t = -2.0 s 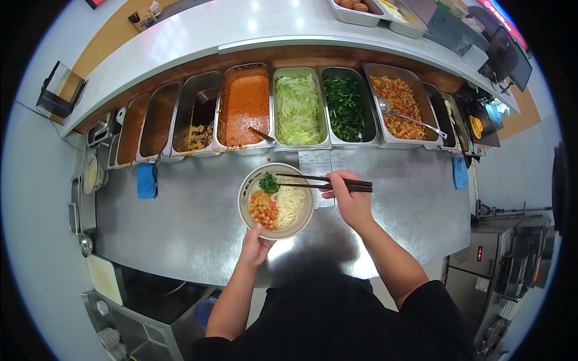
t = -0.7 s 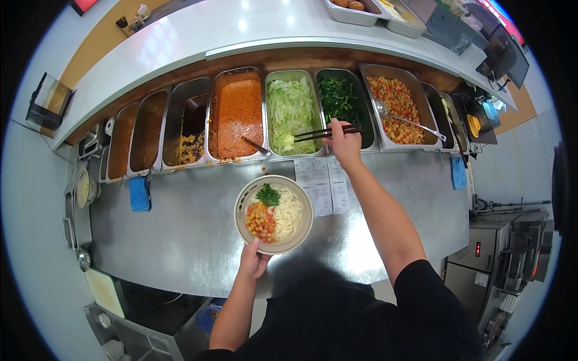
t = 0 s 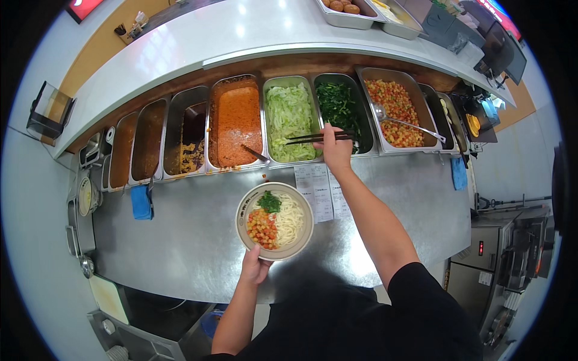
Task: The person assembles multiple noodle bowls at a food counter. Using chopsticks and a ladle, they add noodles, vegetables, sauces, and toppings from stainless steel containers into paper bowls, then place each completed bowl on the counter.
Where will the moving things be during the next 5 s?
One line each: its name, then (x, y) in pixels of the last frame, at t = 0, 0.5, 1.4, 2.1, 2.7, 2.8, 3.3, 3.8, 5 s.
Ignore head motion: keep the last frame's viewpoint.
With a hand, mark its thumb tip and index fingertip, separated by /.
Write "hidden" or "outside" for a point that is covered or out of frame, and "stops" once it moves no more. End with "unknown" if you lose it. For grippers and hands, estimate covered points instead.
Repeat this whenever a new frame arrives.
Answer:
noodle bowl with toppings: (275, 221) (275, 219) (276, 215) (271, 221) (249, 241) (249, 240) (245, 242) (229, 238) (157, 214)
pair of dark chopsticks: (322, 137) (338, 139) (329, 221) (320, 252) (312, 272) (317, 272) (321, 269) (326, 243) (155, 168)
steel tomato sauce ladle: (151, 180) hidden hidden hidden hidden hidden hidden hidden (125, 166)
portion of shredded lettuce: hidden (286, 142) (279, 241) (271, 258) (260, 277) (259, 255) (258, 256) (241, 253) (166, 220)
right hand: (327, 125)/(321, 131) (361, 126)/(350, 134) (344, 203)/(337, 212) (325, 245)/(322, 246) (322, 268)/(317, 268) (331, 269)/(325, 268) (333, 265)/(326, 264) (364, 227)/(345, 232) (139, 177)/(145, 173)

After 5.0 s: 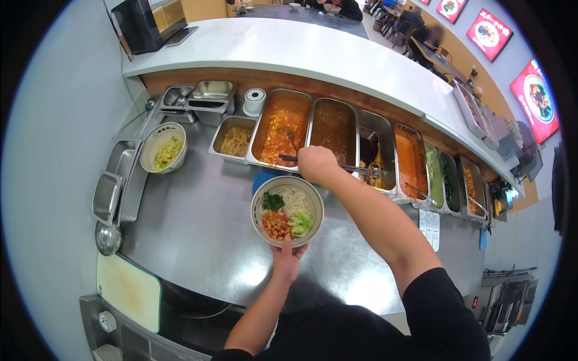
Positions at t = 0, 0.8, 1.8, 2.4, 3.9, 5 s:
noodle bowl with toppings: (287, 212) (289, 209) (292, 206) (292, 203) (291, 203) (317, 233)
pair of dark chopsticks: (336, 166) (339, 209) (366, 254) (367, 232) (353, 255) (421, 198)
steel tomato sauce ladle: (294, 144) (302, 167) (308, 209) (317, 180) (309, 208) (302, 167)
portion of shredded lettuce: (301, 222) (305, 208) (303, 196) (305, 195) (306, 193) (332, 229)
left hand: (288, 237)/(278, 229) (280, 234)/(285, 228) (282, 228)/(284, 222) (281, 225)/(282, 218) (280, 224)/(282, 216) (301, 256)/(307, 248)
right hand: (306, 166)/(307, 164) (325, 178)/(322, 186) (341, 255)/(346, 254) (351, 214)/(348, 225) (336, 252)/(341, 255) (415, 193)/(421, 192)

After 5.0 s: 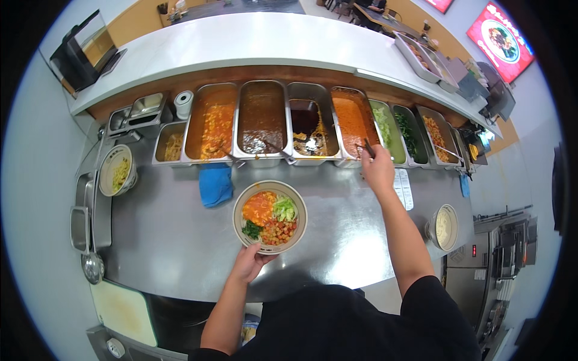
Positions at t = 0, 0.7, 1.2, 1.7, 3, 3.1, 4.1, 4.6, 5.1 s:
noodle bowl with toppings: (270, 218) (332, 200) (338, 193) (339, 193) (342, 191) (342, 192) (344, 192) (343, 190) (333, 201)
pair of dark chopsticks: (374, 157) (380, 142) (400, 178) (393, 178) (398, 236) (398, 237) (404, 233) (389, 190) (455, 229)
small chili sauce ladle: (363, 148) (355, 142) (368, 154) (367, 154) (361, 210) (361, 211) (372, 195) (359, 151) (365, 150)
portion of shredded lettuce: (284, 209) (346, 196) (351, 188) (353, 188) (355, 188) (355, 188) (359, 190) (357, 185) (347, 194)
left hand: (259, 243)/(265, 235) (320, 219)/(325, 215) (329, 211)/(330, 207) (329, 209)/(332, 208) (332, 208)/(335, 206) (332, 208)/(335, 206) (335, 209)/(334, 204) (335, 209)/(332, 201) (328, 225)/(327, 213)
right hand: (364, 152)/(372, 151) (365, 148)/(365, 144) (385, 160)/(390, 164) (382, 172)/(384, 179) (383, 236)/(386, 234) (382, 236)/(386, 235) (394, 221)/(392, 227) (382, 158)/(376, 168) (453, 227)/(453, 229)

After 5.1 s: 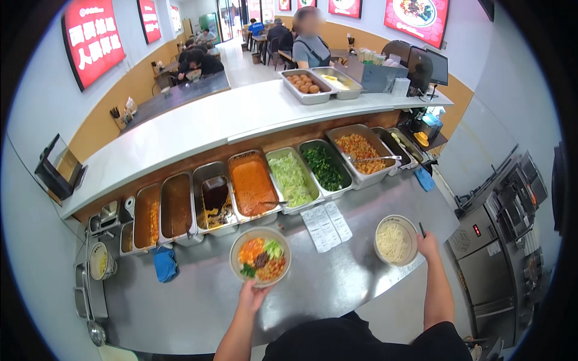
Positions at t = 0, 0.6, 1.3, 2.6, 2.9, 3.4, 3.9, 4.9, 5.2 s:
noodle bowl with toppings: (260, 257) (326, 287) (419, 219) (412, 205) (416, 201) (419, 201) (410, 152) (299, 91) (333, 98)
pair of dark chopsticks: (424, 235) (392, 234) (454, 184) (439, 157) (431, 190) (444, 182) (438, 191) (437, 201) (438, 196)
bowl of noodles: (396, 240) (361, 255) stops
portion of shredded lettuce: (273, 248) (322, 275) (417, 222) (409, 208) (415, 205) (419, 202) (392, 157) (289, 89) (302, 88)
brown braised egg: hidden hidden hidden (413, 151) (411, 194) (406, 202) (361, 162) hidden hidden
left hand: (258, 280)/(261, 269) (297, 328)/(294, 316) (398, 252)/(394, 247) (399, 236)/(392, 236) (404, 229)/(398, 229) (408, 228)/(403, 226) (372, 201)/(361, 195) (262, 101)/(261, 105) (286, 139)/(273, 147)
right hand: (419, 234)/(421, 236) (391, 233)/(389, 236) (460, 182)/(455, 182) (446, 154)/(442, 156) (438, 180)/(435, 186) (452, 174)/(448, 178) (454, 181)/(450, 185) (450, 188)/(445, 195) (439, 180)/(436, 188)

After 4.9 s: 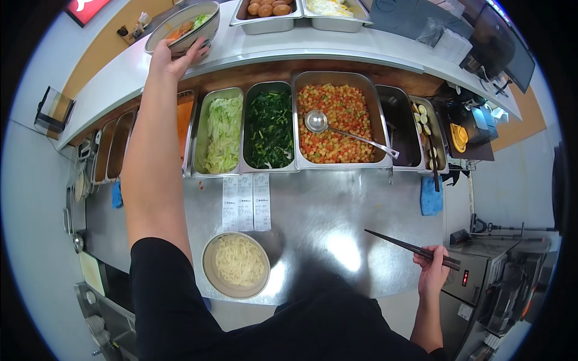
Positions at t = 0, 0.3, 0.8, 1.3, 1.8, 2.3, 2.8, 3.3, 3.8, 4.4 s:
noodle bowl with toppings: (183, 30) (177, 50) (177, 50) (177, 50) (177, 50) (177, 50) (177, 50) hidden hidden hidden
pair of dark chopsticks: (414, 249) (417, 245) (419, 144) (387, 166) (396, 182) (396, 203) (393, 252) (388, 253) (382, 218) (369, 221)
bowl of noodles: (236, 264) (236, 264) (236, 263) (295, 240) (322, 204) (321, 202) (322, 203) (322, 203) (321, 207) (247, 269)
steel vegetable ladle: (345, 133) (345, 133) (342, 130) (341, 131) (345, 153) (350, 148) (339, 216) (333, 205) (353, 156) (348, 136)
left hand: (177, 39)/(189, 39) (167, 101)/(175, 102) (224, 281)/(221, 266) (284, 262)/(279, 245) (306, 227)/(302, 212) (307, 223)/(302, 209) (308, 222)/(303, 210) (309, 222)/(303, 209) (308, 229)/(303, 212) (246, 286)/(241, 270)
right hand: (443, 246)/(430, 249) (434, 225)/(424, 231) (385, 144)/(388, 142) (362, 147)/(369, 153) (371, 167)/(372, 173) (383, 171)/(377, 176) (373, 250)/(374, 246) (367, 250)/(369, 246) (374, 183)/(367, 188) (379, 211)/(371, 215)

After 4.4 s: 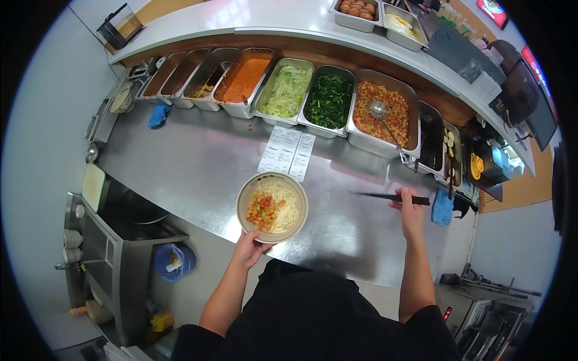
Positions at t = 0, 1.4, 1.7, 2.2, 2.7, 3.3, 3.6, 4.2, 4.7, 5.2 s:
pair of dark chopsticks: (393, 197) (353, 137) (355, 138) (339, 127) (349, 137) (348, 136) (286, 140) (311, 102) (306, 104) (316, 116)
bowl of noodles: (272, 208) (241, 165) (246, 158) (247, 157) stops
portion of dark leafy greens: hidden hidden hidden hidden (323, 117) (313, 111) (244, 129) (255, 141) stops
left hand: (259, 231)/(258, 217) (222, 178)/(231, 173) (226, 171)/(235, 167) unknown
right hand: (404, 189)/(395, 193) (370, 134)/(363, 138) (376, 138)/(368, 141) (353, 121)/(349, 127) (369, 138)/(361, 141) (367, 136)/(358, 137) (302, 134)/(298, 138) (313, 98)/(315, 94) (308, 96)/(307, 99) (331, 108)/(324, 114)

